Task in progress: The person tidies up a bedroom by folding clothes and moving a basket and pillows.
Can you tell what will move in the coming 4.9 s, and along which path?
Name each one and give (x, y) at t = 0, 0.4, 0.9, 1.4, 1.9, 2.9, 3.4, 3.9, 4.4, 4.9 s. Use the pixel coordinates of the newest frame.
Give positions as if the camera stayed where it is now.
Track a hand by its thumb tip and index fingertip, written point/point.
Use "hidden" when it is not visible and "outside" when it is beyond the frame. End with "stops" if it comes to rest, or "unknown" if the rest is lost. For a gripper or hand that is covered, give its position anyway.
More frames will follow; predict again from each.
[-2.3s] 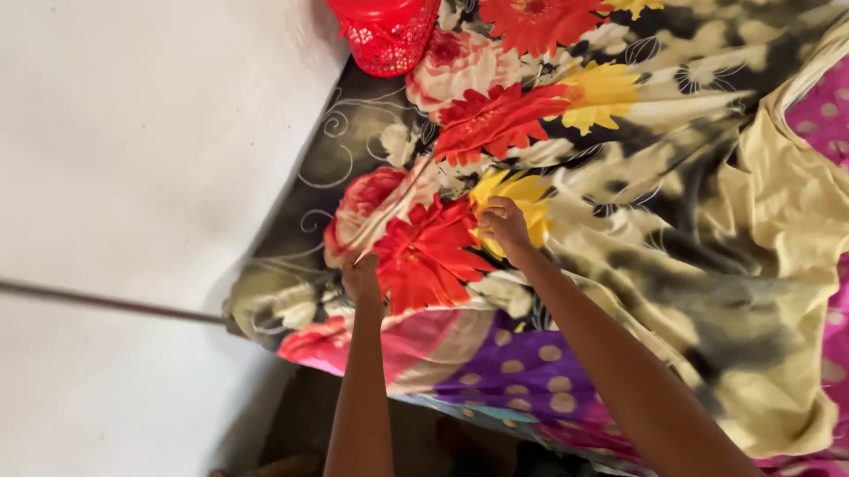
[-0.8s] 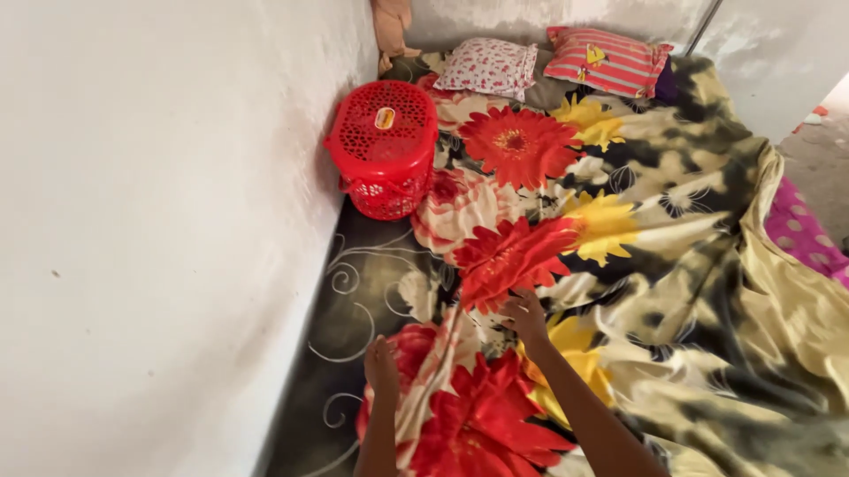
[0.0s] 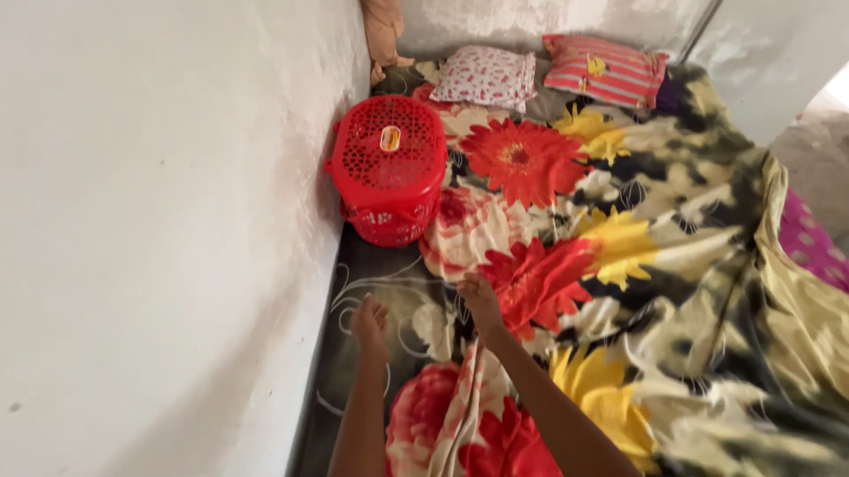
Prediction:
red plastic lidded basket: (389, 162) (389, 162) (389, 162) (386, 184) (398, 197) (425, 298) (426, 361) (476, 402) (483, 402) (494, 390)
left hand: (370, 300)/(375, 305) (377, 264)/(379, 267) (394, 245)/(357, 241) (392, 261)/(359, 239) (397, 288)/(379, 259) (443, 428)/(405, 404) outside outside outside outside
right hand: (463, 291)/(465, 278) (454, 268)/(456, 257) (436, 267)/(434, 253) (415, 267)/(414, 238) (434, 273)/(428, 254) (470, 435)/(467, 406) outside outside outside (539, 390)/(549, 353)

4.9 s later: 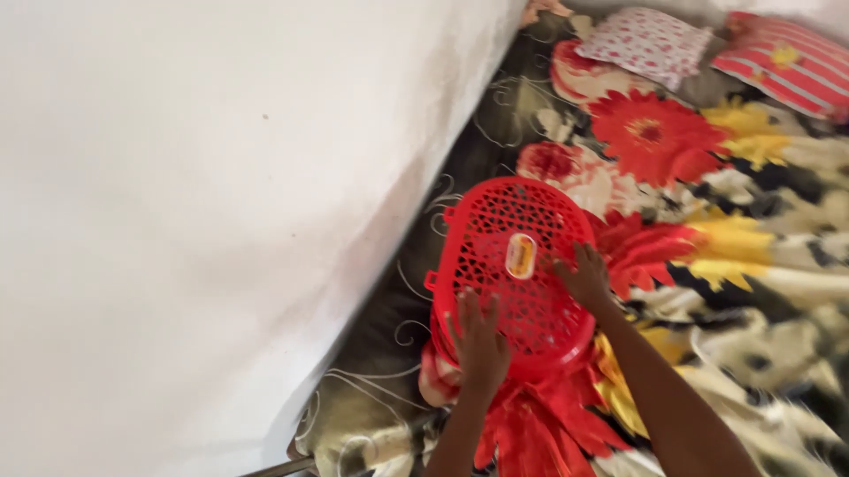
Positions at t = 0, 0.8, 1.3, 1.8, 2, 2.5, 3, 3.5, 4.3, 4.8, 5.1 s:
red plastic lidded basket: (515, 274) (494, 286) (525, 308) (562, 330) (560, 347) (559, 359) (555, 367) (579, 393) outside outside outside
left hand: (497, 334)/(489, 294) (522, 363)/(517, 328) (489, 407)/(522, 335) (490, 360)/(523, 327) (497, 348)/(518, 329) (507, 336)/(456, 291) (493, 320)/(443, 314) (513, 321)/(469, 316) outside outside outside
right hand: (557, 262)/(578, 240) (504, 193)/(519, 197) (574, 225)/(600, 231) (670, 316)/(681, 343) (674, 362)/(678, 395) (675, 377)/(680, 395) (677, 376)/(682, 406) (727, 435)/(709, 455) outside unknown

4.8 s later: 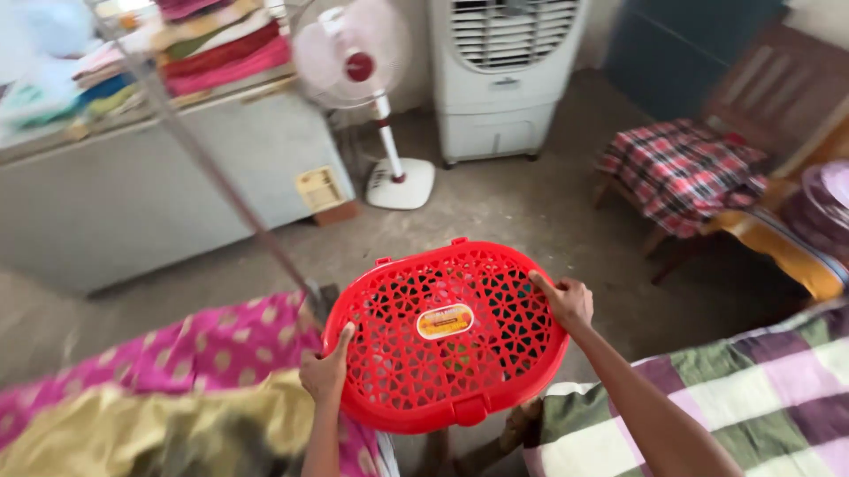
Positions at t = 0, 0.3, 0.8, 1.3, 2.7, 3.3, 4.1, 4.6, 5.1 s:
red plastic lidded basket: (446, 334) (517, 280) (611, 220) (682, 174) outside outside outside outside hidden
left hand: (349, 328)/(321, 353) (433, 256)/(404, 275) (545, 173)/(513, 190) (628, 123)/(593, 139) outside/(843, 47) outside outside (752, 6)/outside (631, 84)/(608, 82)
right hand: (531, 276)/(551, 299) (618, 250)/(629, 278) (725, 219)/(727, 253) (808, 182)/(797, 220) outside outside outside (821, 8)/outside (658, 47)/(654, 36)

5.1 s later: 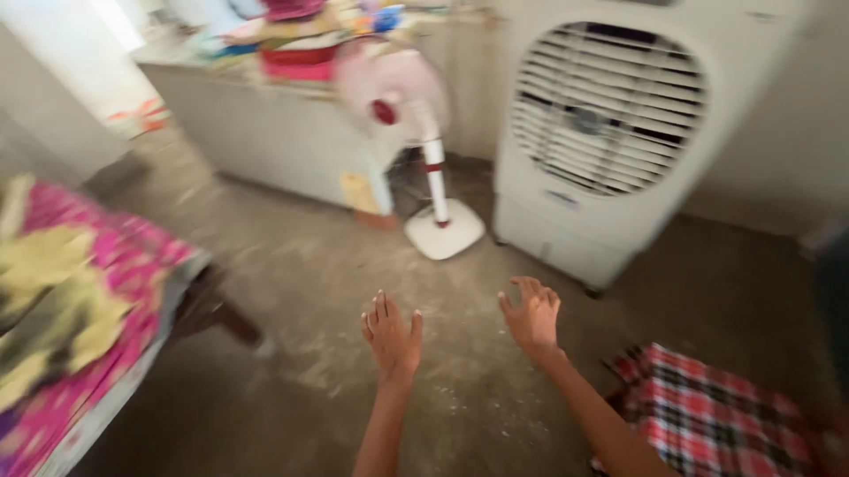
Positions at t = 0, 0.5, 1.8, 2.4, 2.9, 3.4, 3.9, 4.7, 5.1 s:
left hand: (417, 313)/(390, 293) (213, 403)/(168, 402) (154, 208)/(127, 200) (132, 141)/(105, 137) (81, 104)/(57, 102) (41, 90)/(15, 88) outside outside outside
right hand: (503, 295)/(515, 280) (286, 340)/(288, 318) (171, 183)/(174, 169) (143, 118)/(144, 108) (83, 89)/(81, 81) (37, 67)/(33, 61) outside outside outside

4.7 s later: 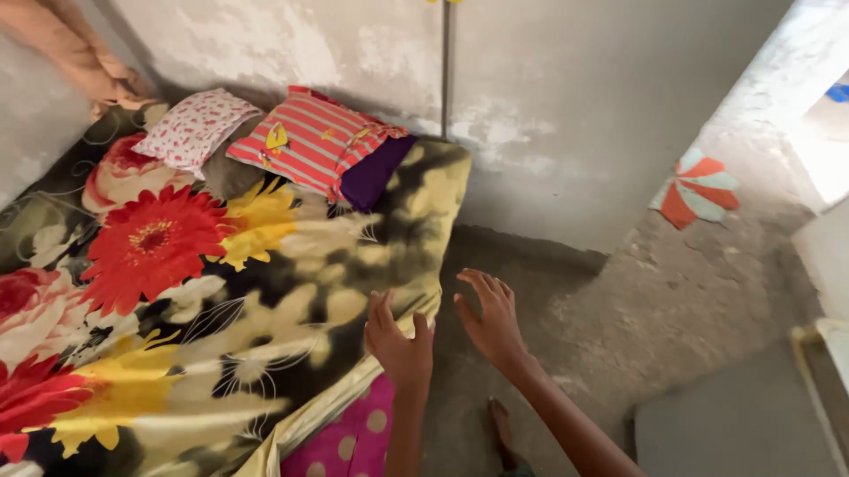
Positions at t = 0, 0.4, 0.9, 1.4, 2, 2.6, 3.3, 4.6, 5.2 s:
left hand: (417, 314)/(390, 293) (417, 225)/(391, 211) (381, 183)/(358, 174) (338, 141)/(317, 134) (347, 126)/(326, 124) (352, 120)/(333, 113) (333, 144)/(315, 135) (327, 208)/(323, 210) (340, 211)/(334, 206)
right hand: (458, 297)/(460, 275) (441, 211)/(438, 195) (401, 160)/(398, 148) (358, 118)/(353, 108) (359, 104)/(355, 97) (357, 104)/(351, 98) (349, 173)/(332, 158) (324, 150)/(319, 156) (332, 170)/(330, 174)

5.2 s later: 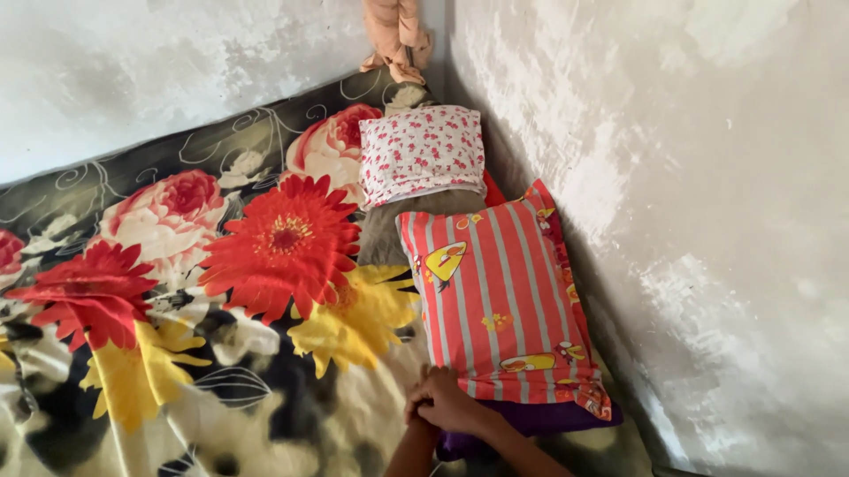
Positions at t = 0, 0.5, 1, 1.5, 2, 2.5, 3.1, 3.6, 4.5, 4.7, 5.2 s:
purple pillow in red striped pillowcase: (499, 307) (494, 318) (487, 299) (479, 329) (386, 356) (394, 352) (399, 349) (414, 332) (418, 319) (412, 318) (368, 331)
left hand: (441, 387)/(443, 372) (449, 401)/(452, 381) (456, 339)/(448, 328) (405, 297)/(389, 287) (270, 341)/(265, 341) (327, 335)/(309, 338) (308, 309)/(310, 311) (322, 316)/(323, 336) (345, 301)/(338, 292) (396, 299)/(373, 277) (356, 330)/(314, 305)
right hand: (419, 412)/(409, 417) (456, 382)/(453, 383) (472, 352)/(461, 325) (517, 305)/(504, 286) (394, 284)/(386, 284) (396, 278)/(383, 275) (315, 400)/(315, 343) (362, 339)/(368, 304) (359, 310)/(363, 298) (369, 293)/(367, 278) (409, 257)/(415, 242)

